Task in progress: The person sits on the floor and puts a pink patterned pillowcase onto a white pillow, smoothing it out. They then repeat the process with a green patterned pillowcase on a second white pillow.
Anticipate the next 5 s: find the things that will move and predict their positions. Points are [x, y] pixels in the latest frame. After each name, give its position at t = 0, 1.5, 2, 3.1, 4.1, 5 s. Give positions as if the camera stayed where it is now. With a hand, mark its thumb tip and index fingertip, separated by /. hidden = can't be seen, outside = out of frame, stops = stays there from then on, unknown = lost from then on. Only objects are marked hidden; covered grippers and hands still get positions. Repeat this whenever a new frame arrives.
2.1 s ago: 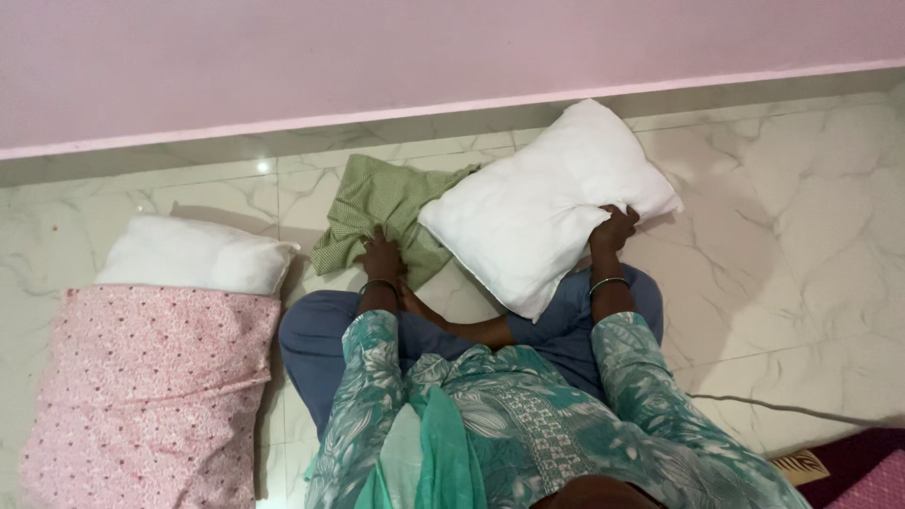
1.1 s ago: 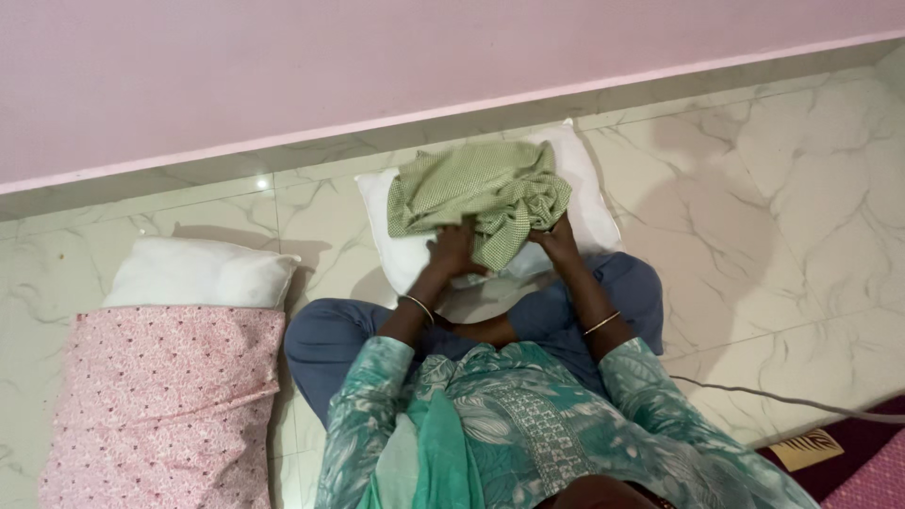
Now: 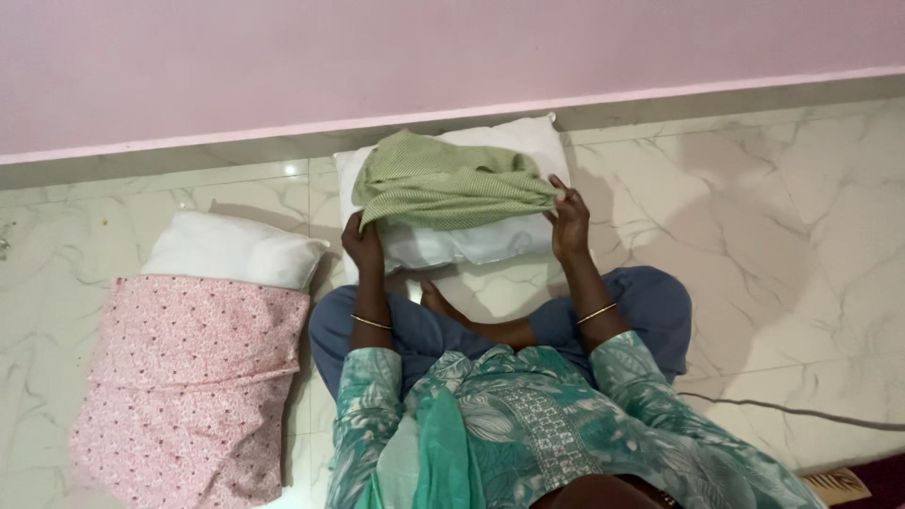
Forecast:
green checked pillowcase: [452, 184] [450, 153] [454, 170] [454, 195] [458, 208] [476, 209]
left hand: [369, 217]/[368, 207] [314, 243]/[319, 222] [301, 232]/[297, 219] [318, 196]/[319, 201] [352, 202]/[333, 191] [353, 202]/[320, 178]
right hand: [559, 198]/[562, 194] [576, 221]/[577, 213] [601, 215]/[594, 211] [588, 163]/[596, 150] [584, 192]/[598, 187] [611, 162]/[617, 160]

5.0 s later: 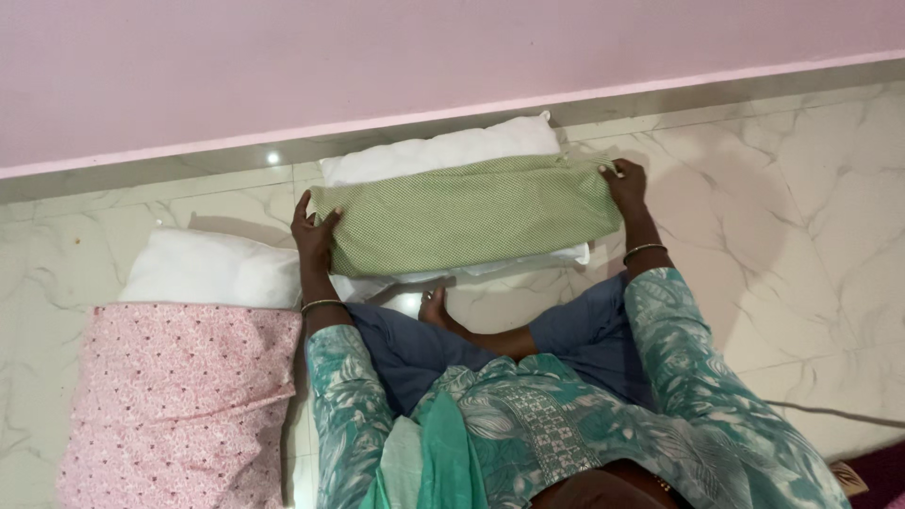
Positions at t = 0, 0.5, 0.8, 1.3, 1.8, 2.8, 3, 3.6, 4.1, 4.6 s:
green checked pillowcase: [467, 216] [462, 218] [459, 215] [420, 202] [418, 211] [416, 223] [421, 228] [444, 214] [493, 211] [516, 228]
left hand: [342, 214]/[308, 191] [346, 220]/[313, 216] [339, 224]/[317, 211] [291, 228]/[260, 191] [273, 224]/[253, 206] [244, 244]/[242, 240] [264, 237]/[259, 235] [327, 240]/[304, 236] [345, 219]/[344, 215] [397, 236]/[392, 219]
right hand: [599, 164]/[606, 161] [587, 155]/[583, 167] [585, 180]/[584, 185] [561, 151]/[581, 129] [473, 179]/[475, 158] [550, 155]/[547, 139] [536, 149]/[536, 148] [556, 133]/[556, 128] [671, 130]/[673, 128] [662, 182]/[664, 179]

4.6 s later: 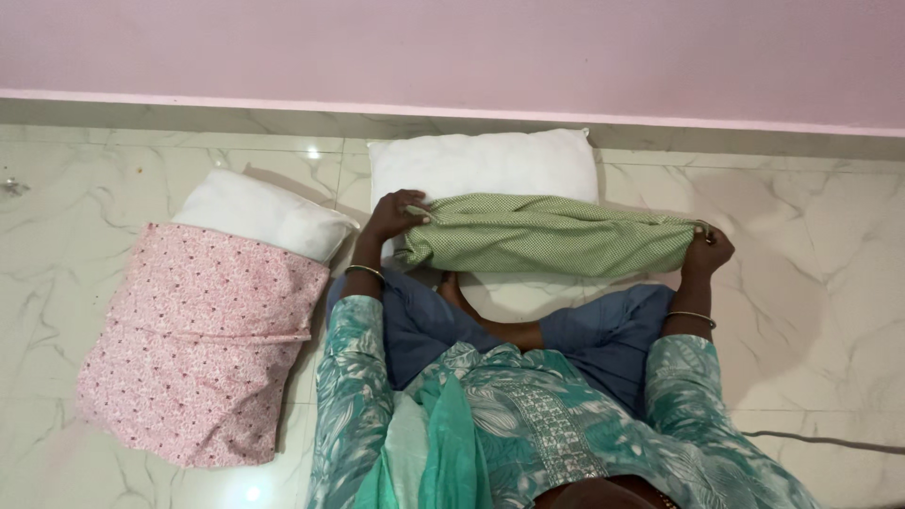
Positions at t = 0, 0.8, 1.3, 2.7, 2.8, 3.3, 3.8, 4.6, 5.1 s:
green checked pillowcase: [544, 236] [529, 239] [522, 204] [529, 119] [525, 90] [514, 167] [495, 213] [502, 200] [526, 205]
left hand: [426, 222]/[423, 205] [411, 187]/[402, 181] [370, 125]/[362, 119] [315, 40]/[312, 34] [287, 8]/outside [337, 232]/[339, 223] [341, 194]/[342, 195] [388, 190]/[380, 205] [412, 207]/[395, 181]
right hand: [699, 217]/[701, 214] [687, 213]/[693, 211] [691, 165]/[695, 173] [778, 85]/[754, 93] [800, 79]/[794, 80] [692, 224]/[687, 222] [669, 226]/[666, 230] [635, 210]/[623, 215] [658, 223]/[684, 217]

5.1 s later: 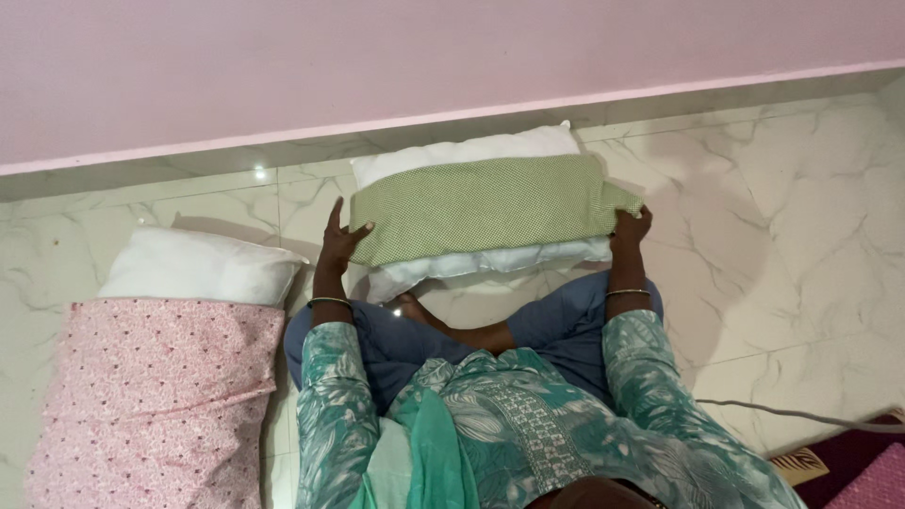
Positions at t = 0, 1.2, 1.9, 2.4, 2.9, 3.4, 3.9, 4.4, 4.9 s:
green checked pillowcase: [484, 206] [513, 190] [496, 194] [477, 196] [488, 201] [494, 204] [485, 205] [479, 204] [479, 197]
left hand: [369, 227]/[347, 203] [524, 159]/[509, 113] [459, 247]/[431, 207] [425, 238]/[403, 208] [429, 243]/[407, 213] [444, 250]/[420, 217] [426, 242]/[410, 220] [425, 245]/[408, 217] [400, 171]/[394, 158]
right hand: [614, 203]/[638, 193] [585, 206]/[598, 192] [534, 186]/[556, 158] [519, 199]/[520, 164] [553, 197]/[556, 165] [567, 197]/[573, 180] [543, 213]/[554, 187] [539, 213]/[552, 191] [550, 213]/[554, 199]

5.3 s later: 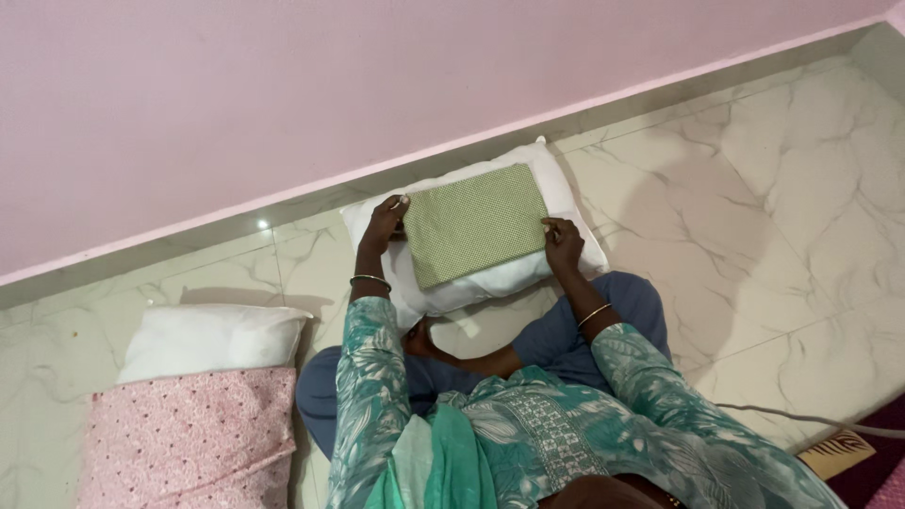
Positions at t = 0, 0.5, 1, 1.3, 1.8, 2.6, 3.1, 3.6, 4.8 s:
green checked pillowcase: [477, 225] [481, 222] [478, 221] [476, 229] [462, 218] [465, 218] [466, 214] [469, 218] [452, 218]
bare white pillow: [474, 232] [474, 232] [474, 232] [470, 238] [454, 232] [457, 232] [455, 231] [460, 235] [445, 239]
left hand: [406, 198]/[408, 202] [432, 221]/[415, 196] [466, 250]/[445, 220] [395, 254]/[363, 243] [389, 266]/[353, 269] [392, 267]/[355, 269] [393, 263]/[352, 275] [395, 268]/[371, 286] [377, 264]/[336, 280]
right hand: [547, 227]/[544, 218] [538, 232]/[541, 210] [473, 235]/[476, 200] [566, 216]/[578, 190] [544, 230]/[556, 207] [544, 232]/[560, 205] [546, 226]/[561, 201] [551, 221]/[556, 214] [544, 220]/[548, 208]

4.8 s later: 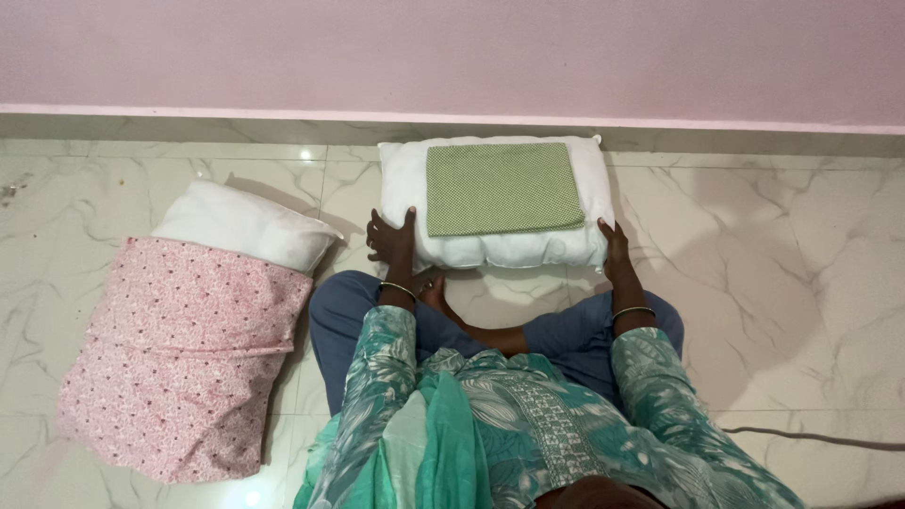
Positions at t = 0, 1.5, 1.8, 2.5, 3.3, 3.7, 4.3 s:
green checked pillowcase: [502, 188] [468, 207] [470, 222] [529, 211] [476, 254] [405, 234] [480, 44]
left hand: [415, 209]/[370, 212] [497, 200]/[488, 200] [523, 221]/[506, 220] [366, 127]/[370, 129] [509, 185]/[504, 173] [271, 91]/[274, 86] outside
right hand: [592, 218]/[599, 209] [507, 199]/[512, 196] [531, 201]/[539, 186] [681, 163]/[690, 154] [500, 264]/[498, 249] [534, 302]/[532, 275] unknown

